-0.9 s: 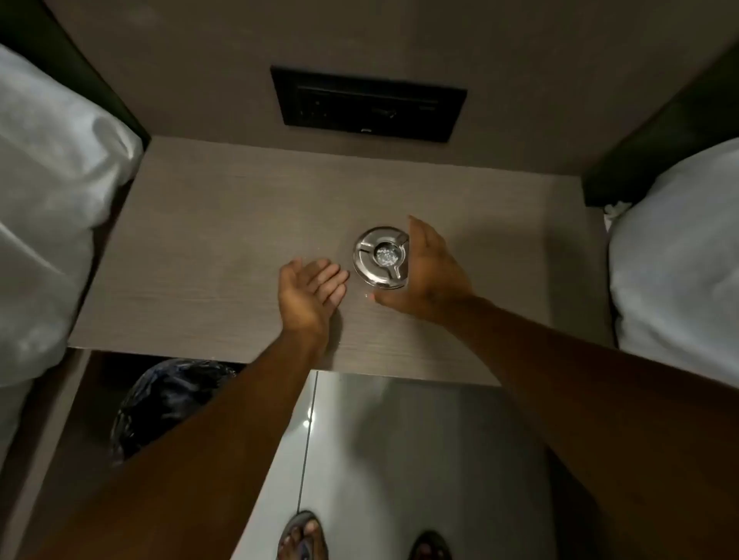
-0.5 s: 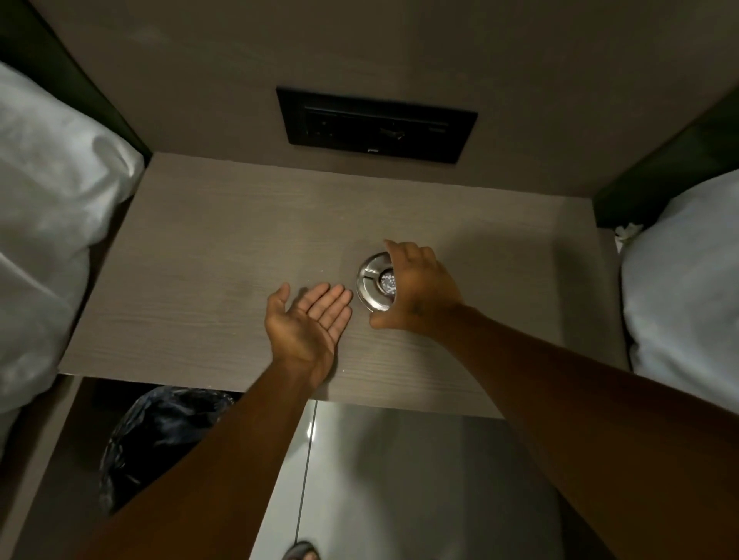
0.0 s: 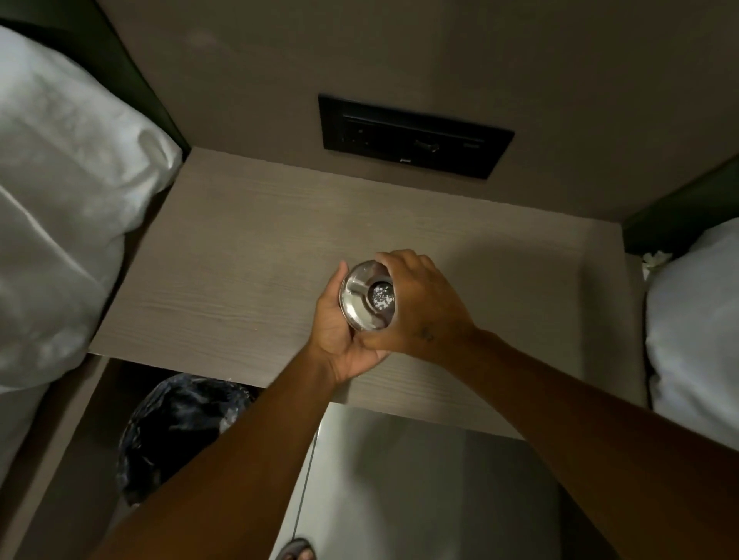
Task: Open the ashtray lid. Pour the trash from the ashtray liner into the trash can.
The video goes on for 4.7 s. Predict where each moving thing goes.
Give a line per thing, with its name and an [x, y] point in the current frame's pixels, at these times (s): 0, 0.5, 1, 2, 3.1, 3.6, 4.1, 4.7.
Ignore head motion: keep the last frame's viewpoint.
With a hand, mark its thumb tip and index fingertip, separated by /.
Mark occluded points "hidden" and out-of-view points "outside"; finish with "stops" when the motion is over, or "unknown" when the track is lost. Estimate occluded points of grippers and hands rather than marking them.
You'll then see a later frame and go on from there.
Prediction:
steel ring-shaped ashtray lid: [373, 296] [367, 311] [407, 260] [390, 298] stops
round steel ashtray bowl: [375, 299] [368, 315] [359, 333] [221, 382] [180, 436] hidden hidden [211, 441]
left hand: [353, 263]/[401, 283] [364, 282]/[405, 301] [342, 307]/[389, 319] [174, 366]/[243, 355] [166, 443]/[169, 428] [237, 438]/[235, 410] [239, 428]/[235, 392] [186, 435]/[197, 415]
right hand: [359, 343]/[376, 258] [368, 354]/[353, 271] [383, 305]/[409, 231] [378, 354]/[433, 292] [383, 350]/[433, 290] [384, 346]/[433, 289] stops

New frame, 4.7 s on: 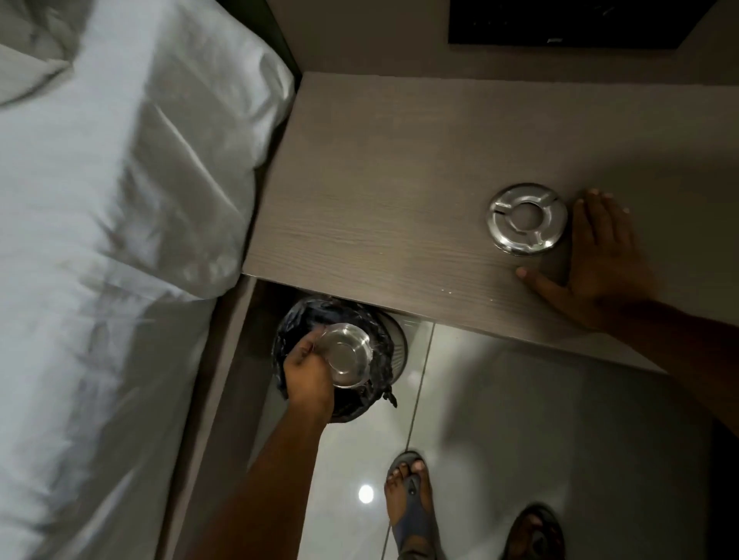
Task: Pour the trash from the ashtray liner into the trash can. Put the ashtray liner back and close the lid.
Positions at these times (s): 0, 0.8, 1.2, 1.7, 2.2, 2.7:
steel ring-shaped ashtray lid: [527, 218] [514, 222] [514, 213] [484, 198] [503, 212] [524, 223]
round steel ashtray bowl: [343, 354] [433, 224] [452, 211] [474, 221] [504, 219] [530, 226]
left hand: [323, 347]/[330, 332] [377, 203]/[458, 194] [421, 192]/[478, 193] [462, 190]/[511, 186] [493, 192]/[534, 190] [486, 206]/[500, 197]
right hand: [522, 268]/[583, 205] [505, 260]/[498, 197] [506, 231]/[511, 186] [492, 243]/[480, 157] [506, 251]/[494, 173] [509, 255]/[529, 173]

